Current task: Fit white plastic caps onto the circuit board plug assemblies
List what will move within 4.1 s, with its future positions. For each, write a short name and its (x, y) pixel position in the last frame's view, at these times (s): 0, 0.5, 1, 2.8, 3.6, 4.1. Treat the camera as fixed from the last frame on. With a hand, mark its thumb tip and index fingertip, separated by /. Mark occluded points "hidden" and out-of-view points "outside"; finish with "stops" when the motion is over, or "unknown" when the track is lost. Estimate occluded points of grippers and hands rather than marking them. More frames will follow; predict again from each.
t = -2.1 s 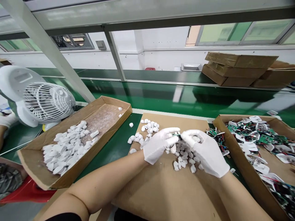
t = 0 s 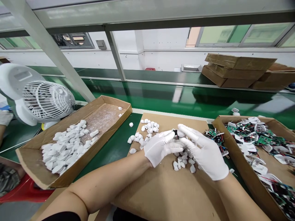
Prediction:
green circuit board with wired plug: (176, 133) (176, 136) (176, 135) hidden (177, 135) (180, 142)
white plastic cap: hidden hidden hidden hidden (177, 132) (181, 140)
left hand: (177, 132)/(182, 133) (180, 135)/(184, 136) (176, 133)/(181, 134) (183, 138)/(181, 142) (175, 130)/(183, 133) (184, 137)/(183, 141)
right hand: (183, 138)/(179, 127) (184, 138)/(178, 131) (181, 139)/(174, 128) (175, 143)/(174, 133) (182, 141)/(179, 124) (178, 140)/(177, 128)

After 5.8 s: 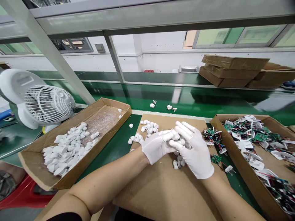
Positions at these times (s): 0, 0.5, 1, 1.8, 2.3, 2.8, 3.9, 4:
green circuit board with wired plug: (177, 138) (174, 138) (168, 114) (140, 105) stops
white plastic cap: (176, 136) (170, 126) (166, 118) (137, 106) stops
left hand: (176, 131)/(176, 139) (175, 130)/(181, 136) (174, 117)/(172, 116) (175, 132)/(174, 132) (179, 130)/(181, 126) (173, 123)/(176, 116) (160, 127)/(160, 126) (162, 128)/(162, 126)
right hand: (173, 141)/(177, 126) (176, 135)/(173, 133) (190, 132)/(187, 129) (191, 128)/(188, 128) (184, 131)/(179, 127) (184, 129)/(179, 129) (205, 133)/(204, 133) (204, 130)/(204, 131)

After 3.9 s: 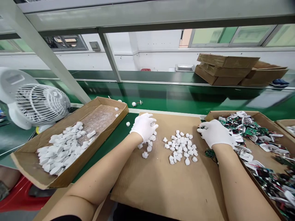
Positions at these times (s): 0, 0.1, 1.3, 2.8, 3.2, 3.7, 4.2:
green circuit board with wired plug: (202, 128) (202, 127) (173, 124) (176, 144) (175, 143) (177, 144) (171, 152)
left hand: (157, 125)/(156, 123) (158, 125)/(158, 123) (172, 128)/(170, 124) (181, 136)/(175, 140) (180, 136)/(173, 141) (183, 136)/(176, 142) (183, 139)/(174, 148)
right hand: (199, 129)/(199, 129) (199, 126)/(199, 127) (185, 123)/(182, 119) (178, 136)/(177, 128) (179, 135)/(176, 129) (179, 136)/(177, 128) (183, 123)/(181, 119)

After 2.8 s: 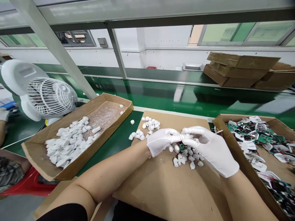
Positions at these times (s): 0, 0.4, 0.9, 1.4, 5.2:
green circuit board with wired plug: (183, 147) (181, 146) (183, 147) (176, 155) (172, 129)
left hand: (188, 139)/(181, 143) (187, 139)/(179, 143) (191, 139)/(182, 145) (189, 142)/(179, 151) (172, 119)/(170, 114)
right hand: (185, 138)/(184, 130) (186, 138)/(183, 131) (186, 138)/(184, 130) (191, 126)/(188, 121) unknown

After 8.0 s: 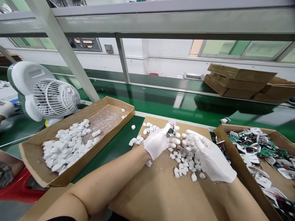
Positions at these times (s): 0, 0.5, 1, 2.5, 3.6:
green circuit board with wired plug: (171, 132) (175, 133) (177, 136) (183, 141) (184, 144)
white plastic cap: hidden (195, 141) (198, 140) (183, 133) (181, 136)
left hand: (172, 122)/(179, 130) (175, 129)/(177, 132) (180, 137)/(180, 139) (185, 138)/(189, 141) (188, 142)/(188, 144)
right hand: (191, 136)/(186, 134) (194, 136)/(187, 133) (197, 132)/(186, 135) (189, 141)/(188, 134) (191, 144)/(186, 137)

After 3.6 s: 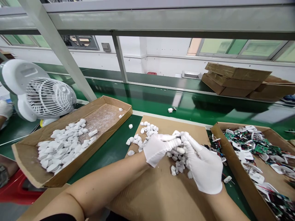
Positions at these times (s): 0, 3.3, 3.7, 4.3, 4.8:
green circuit board with wired plug: (180, 142) hidden (188, 139) (185, 144) (182, 144)
white plastic cap: (177, 134) (182, 142) (183, 141) (188, 142) (186, 144)
right hand: (187, 142)/(183, 135) (178, 147)/(177, 133) (182, 148)/(177, 136) (186, 139)/(182, 131) (183, 146)/(182, 128)

